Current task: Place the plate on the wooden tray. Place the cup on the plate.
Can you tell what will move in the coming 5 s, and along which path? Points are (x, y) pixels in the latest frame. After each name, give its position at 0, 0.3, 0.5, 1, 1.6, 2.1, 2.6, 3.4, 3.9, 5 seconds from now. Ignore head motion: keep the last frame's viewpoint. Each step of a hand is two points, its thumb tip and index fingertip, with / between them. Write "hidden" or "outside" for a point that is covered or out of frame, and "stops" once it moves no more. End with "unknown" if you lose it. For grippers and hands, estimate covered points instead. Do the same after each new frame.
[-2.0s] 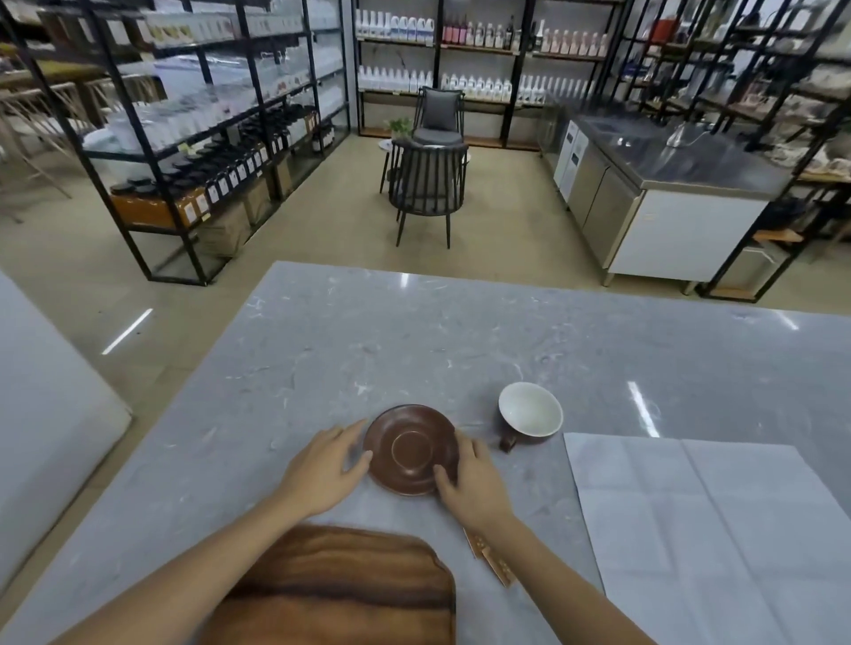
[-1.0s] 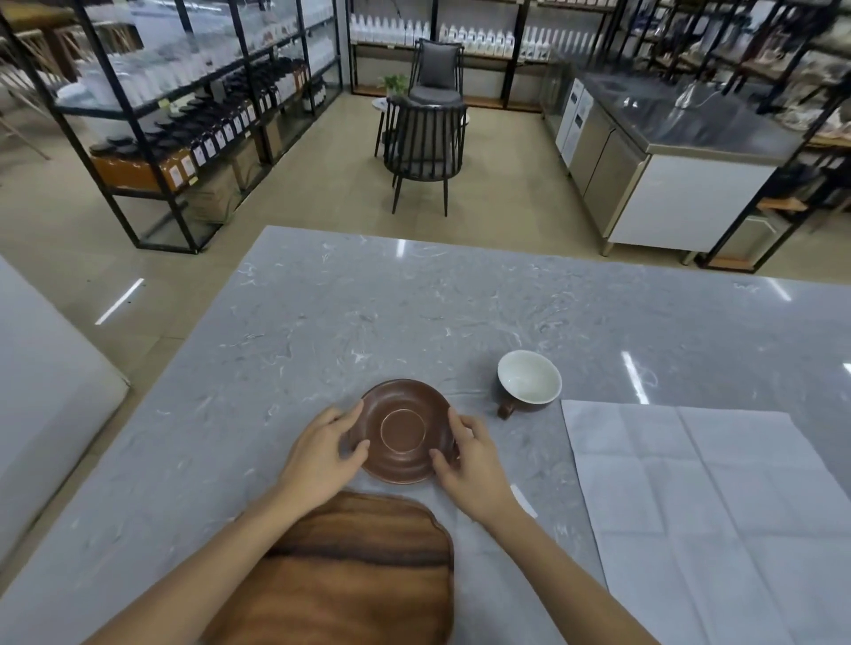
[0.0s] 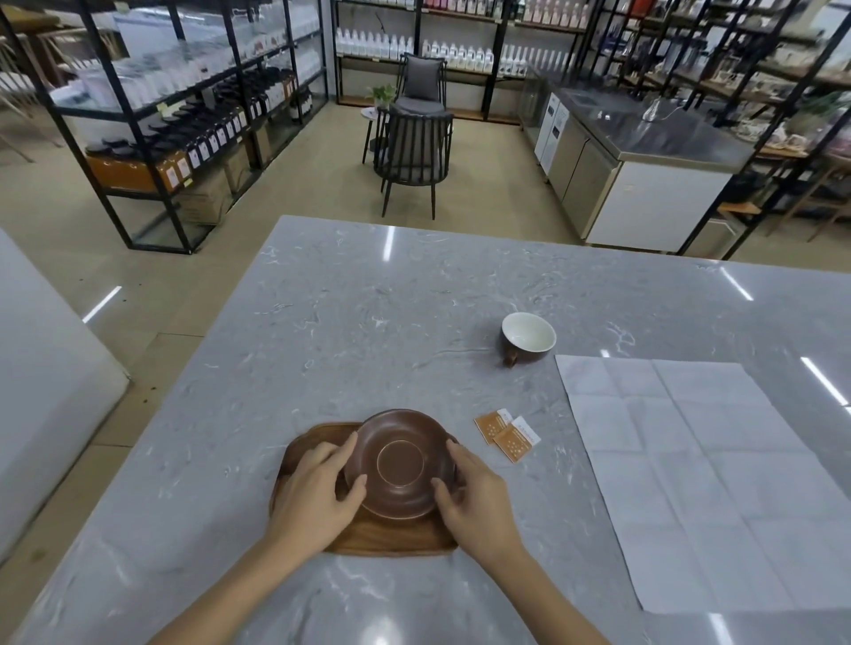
brown saucer: (400, 463) (393, 477) (393, 478) (393, 478) (394, 475) (395, 473) (385, 490) stops
brown cup with white interior: (527, 338) (527, 338) (527, 338) (527, 338) (527, 338) (527, 338) (527, 338) (527, 338) (528, 337) (501, 357)
left hand: (365, 475)/(353, 426) (354, 495)/(341, 450) (359, 501)/(342, 460) (355, 512)/(340, 471) (355, 506)/(335, 465) (355, 511)/(340, 466) (389, 409)/(387, 380) (504, 315)/(501, 302) (510, 335)/(512, 315) (488, 360)/(483, 329)
right hand: (437, 480)/(446, 437) (426, 499)/(432, 463) (424, 503)/(430, 475) (423, 508)/(431, 478) (425, 507)/(431, 476) (425, 507)/(432, 478) (495, 438)/(486, 428) (524, 356)/(508, 360) (510, 351)/(494, 354) (492, 386)/(476, 398)

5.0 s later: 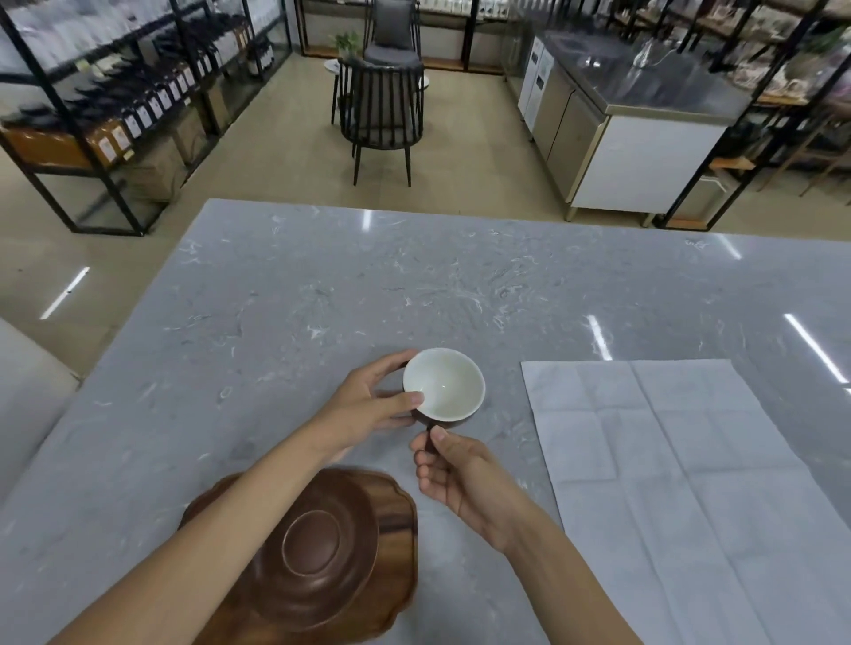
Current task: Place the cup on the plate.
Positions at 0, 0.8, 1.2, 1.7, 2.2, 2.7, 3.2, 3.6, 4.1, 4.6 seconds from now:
brown cup with white interior: (444, 387) (339, 509) (309, 529) (300, 544) (303, 541) (297, 548) (300, 543) stops
left hand: (425, 396)/(422, 353) (309, 533)/(308, 469) (279, 555)/(278, 490) (271, 574)/(260, 518) (263, 572)/(259, 499) (258, 593)/(262, 511) (257, 591)/(259, 510) (257, 588)/(259, 507) (231, 558)/(244, 509) (493, 614)/(503, 611)
right hand: (430, 428)/(408, 450) (330, 573)/(295, 607) (301, 598)/(278, 617) (296, 605)/(269, 632) (326, 596)/(307, 619) (316, 571)/(325, 516) (315, 571)/(337, 510) (315, 569)/(341, 508) (383, 575)/(378, 542) (597, 632)/(580, 613)

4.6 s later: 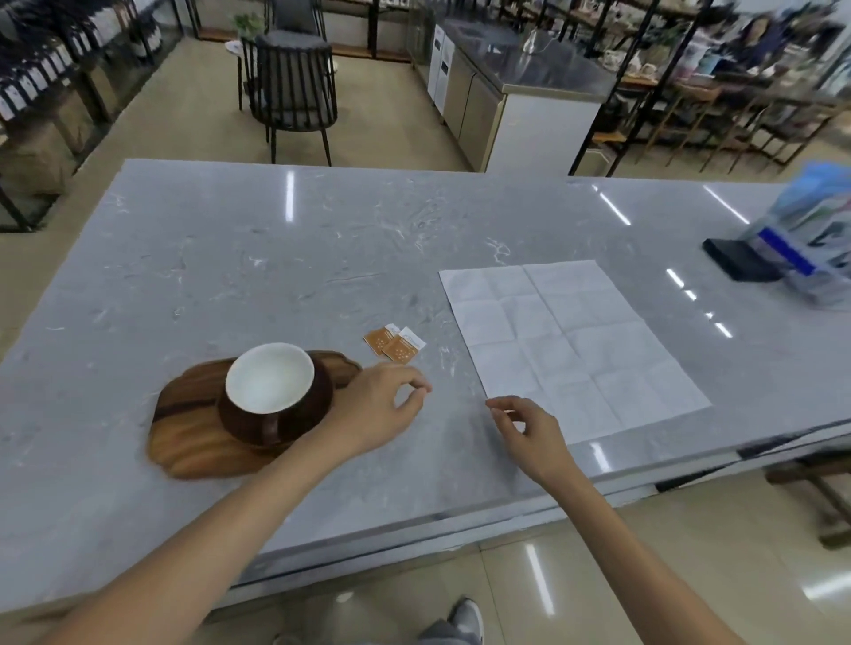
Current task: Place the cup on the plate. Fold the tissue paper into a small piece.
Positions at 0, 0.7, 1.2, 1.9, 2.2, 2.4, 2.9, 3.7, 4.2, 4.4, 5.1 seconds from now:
white tissue paper: (564, 338) (572, 349) (571, 356) (574, 360) (561, 362) (552, 338) (556, 341) (609, 287) (544, 366) (538, 347) (559, 387)
left hand: (421, 391)/(429, 392) (539, 497)/(519, 459) (543, 477)/(533, 485) (497, 408)/(508, 408) (473, 325)/(473, 328) (461, 279)/(473, 281) (461, 294)/(471, 296) (511, 112)/(517, 121) (455, 244)/(452, 248) (450, 249)/(454, 249) (455, 382)/(480, 373)
right hand: (499, 412)/(488, 406) (584, 457)/(587, 427) (623, 476)/(614, 443) (740, 398)/(732, 392) (731, 316)/(723, 317) (713, 283)/(708, 285) (728, 300)/(722, 304) outside (696, 247)/(690, 250) (683, 257)/(676, 256) (702, 363)/(699, 359)

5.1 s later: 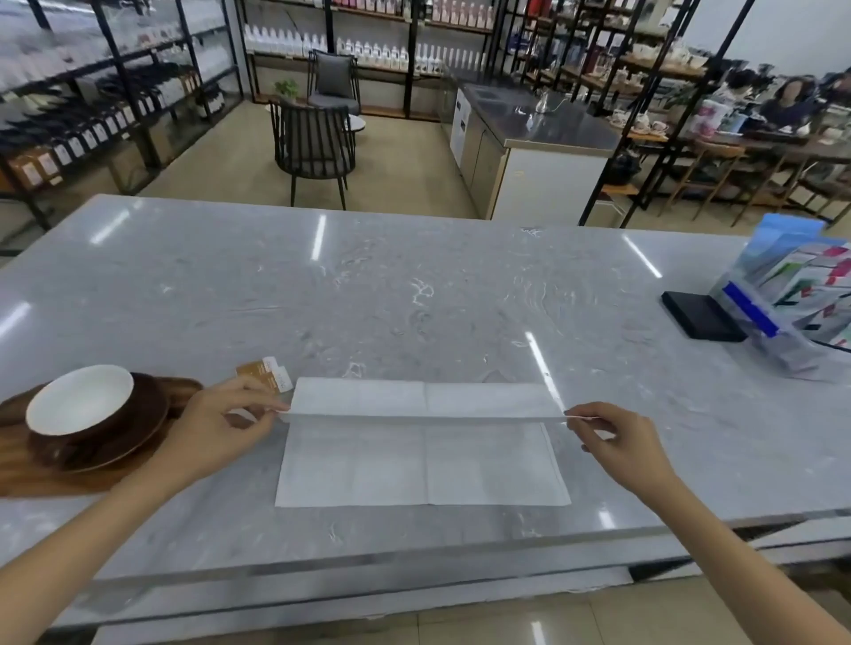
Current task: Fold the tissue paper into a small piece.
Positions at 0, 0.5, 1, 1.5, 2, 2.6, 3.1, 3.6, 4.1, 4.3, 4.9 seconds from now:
left hand: (269, 420)/(287, 412) (275, 502)/(293, 496) (279, 433)/(283, 431) (276, 497)/(282, 489) (286, 509)/(286, 503) (283, 505)/(285, 502) (278, 512)/(283, 504) (317, 482)/(285, 501) (410, 419)/(399, 385) (374, 407)/(362, 371) (342, 397)/(337, 364)
right hand: (574, 425)/(568, 419) (567, 502)/(559, 491) (575, 435)/(571, 426) (561, 507)/(551, 493) (563, 512)/(556, 499) (578, 522)/(567, 511) (579, 527)/(570, 517) (566, 494)/(564, 511) (422, 417)/(427, 389) (471, 414)/(480, 386) (540, 415)/(549, 389)

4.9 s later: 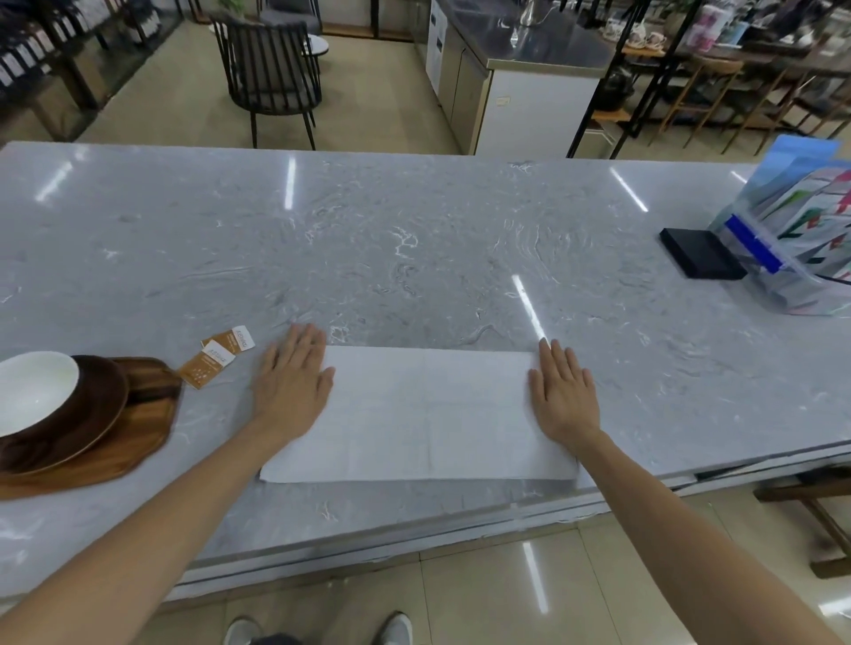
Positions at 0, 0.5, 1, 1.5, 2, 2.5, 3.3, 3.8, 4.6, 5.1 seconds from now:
white tissue paper: (425, 412) (423, 418) (411, 410) (413, 414) (397, 405) (397, 341) (343, 219) (357, 287) (345, 322) (352, 353)
left hand: (325, 367)/(316, 330) (382, 397)/(389, 361) (450, 465)/(465, 433) (516, 550)/(504, 490) (456, 480)/(467, 454) (320, 268)/(315, 278) (210, 22)/(226, 30) outside (274, 237)/(276, 238) (273, 375)/(286, 369)
right hand: (538, 371)/(547, 343) (548, 425)/(546, 396) (563, 521)/(547, 469) (558, 502)/(548, 483) (543, 439)/(540, 427) (501, 265)/(497, 264) (527, 80)/(517, 66) outside (435, 244)/(431, 244) (434, 369)/(429, 359)

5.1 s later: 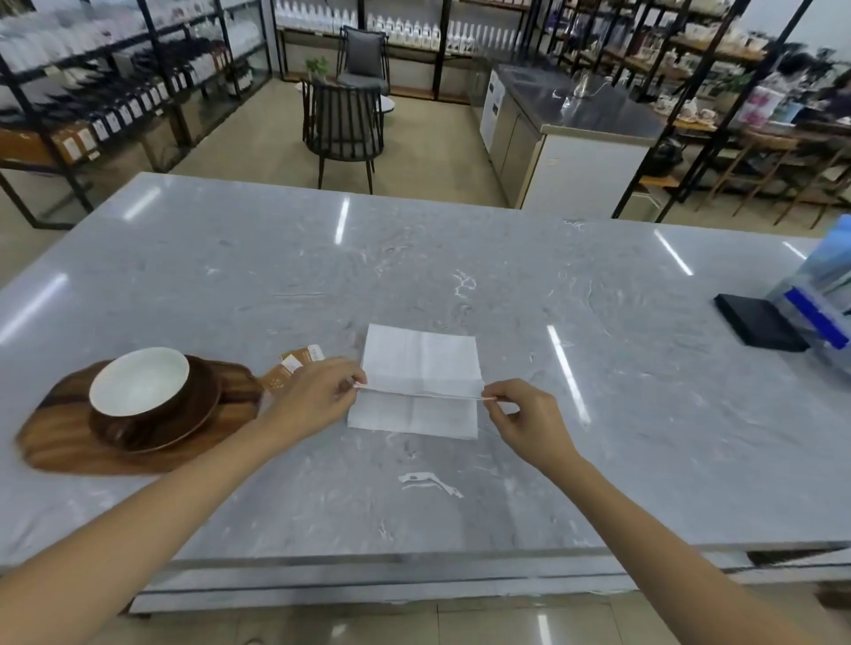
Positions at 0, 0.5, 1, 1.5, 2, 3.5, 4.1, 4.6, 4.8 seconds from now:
white tissue paper: (419, 379) (419, 380) (418, 379) (416, 378) (418, 376) (429, 392) (423, 399) (424, 388) (432, 366)
left hand: (347, 391)/(360, 387) (364, 392)/(373, 386) (349, 424)/(360, 411) (346, 421)/(355, 415) (390, 382)/(384, 386) (387, 391)/(362, 377) (421, 340)/(429, 328) (426, 324)/(441, 317) (417, 305)/(422, 308)
right hand: (494, 404)/(489, 394) (488, 402)/(484, 396) (483, 439)/(475, 430) (475, 441)/(471, 434) (463, 391)/(459, 383) (446, 344)/(445, 321) (500, 391)/(508, 382) (501, 386)/(505, 385) (505, 359)/(503, 352)

